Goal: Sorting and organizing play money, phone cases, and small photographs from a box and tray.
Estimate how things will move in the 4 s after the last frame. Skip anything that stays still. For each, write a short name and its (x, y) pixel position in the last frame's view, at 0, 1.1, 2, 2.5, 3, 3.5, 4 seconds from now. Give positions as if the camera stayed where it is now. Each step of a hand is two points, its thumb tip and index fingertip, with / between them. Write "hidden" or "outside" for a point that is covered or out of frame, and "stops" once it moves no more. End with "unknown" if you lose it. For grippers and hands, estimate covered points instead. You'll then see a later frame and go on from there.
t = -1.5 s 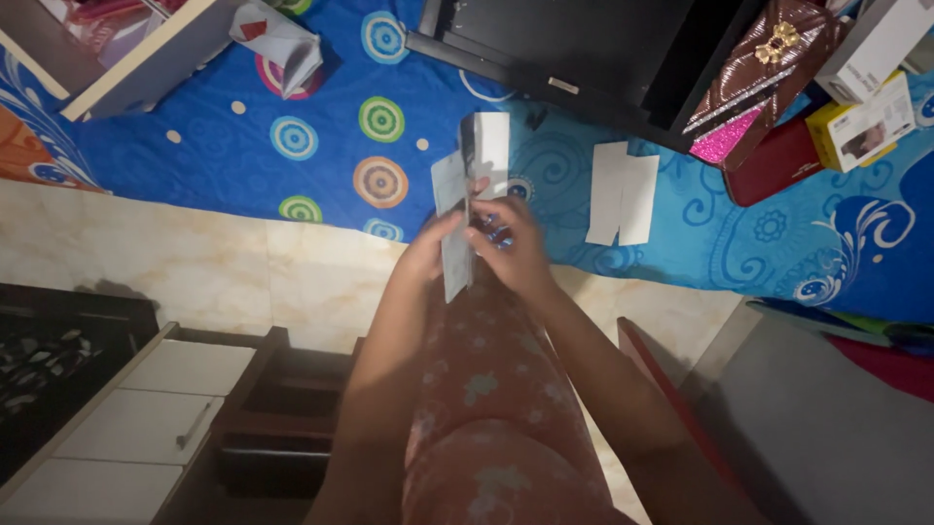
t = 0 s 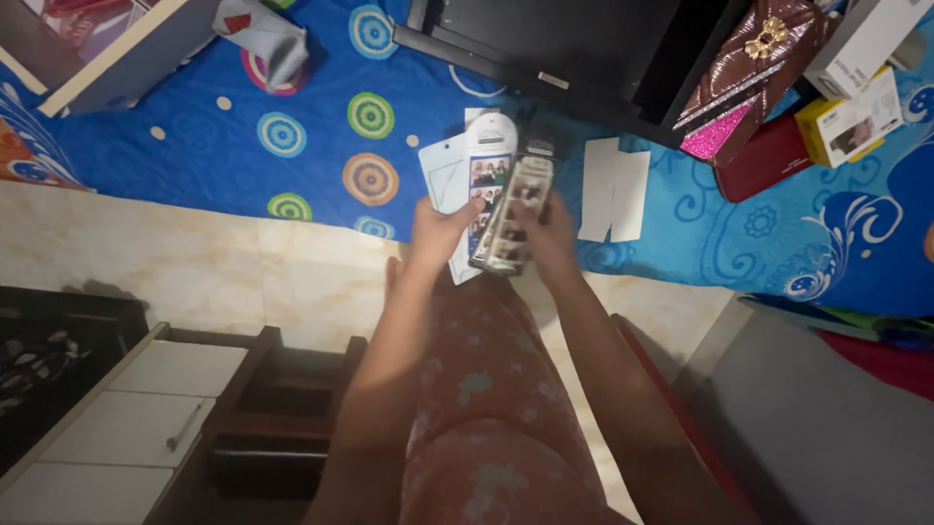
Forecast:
dark LOYAL sleeve: (521, 193) (409, 139) (401, 146) stops
pink photo strip with white back: (476, 115) (488, 146) (505, 215) (514, 204) (547, 139) stops
cream-bordered photo strip: (521, 209) hidden (470, 196) (474, 212) (504, 188) (503, 178) (532, 186)
left hand: (479, 202)/(478, 187) (429, 144)/(387, 136) (453, 177)/(467, 165) (453, 197)/(474, 158) (457, 205)/(458, 150) (462, 198)/(457, 147) (438, 175)/(455, 158)
right hand: (519, 200)/(525, 183) (469, 187)/(499, 163) (524, 204)/(523, 193) (529, 219)/(536, 202) (536, 193)/(540, 183) (544, 188)/(561, 175) (549, 182)/(549, 167)

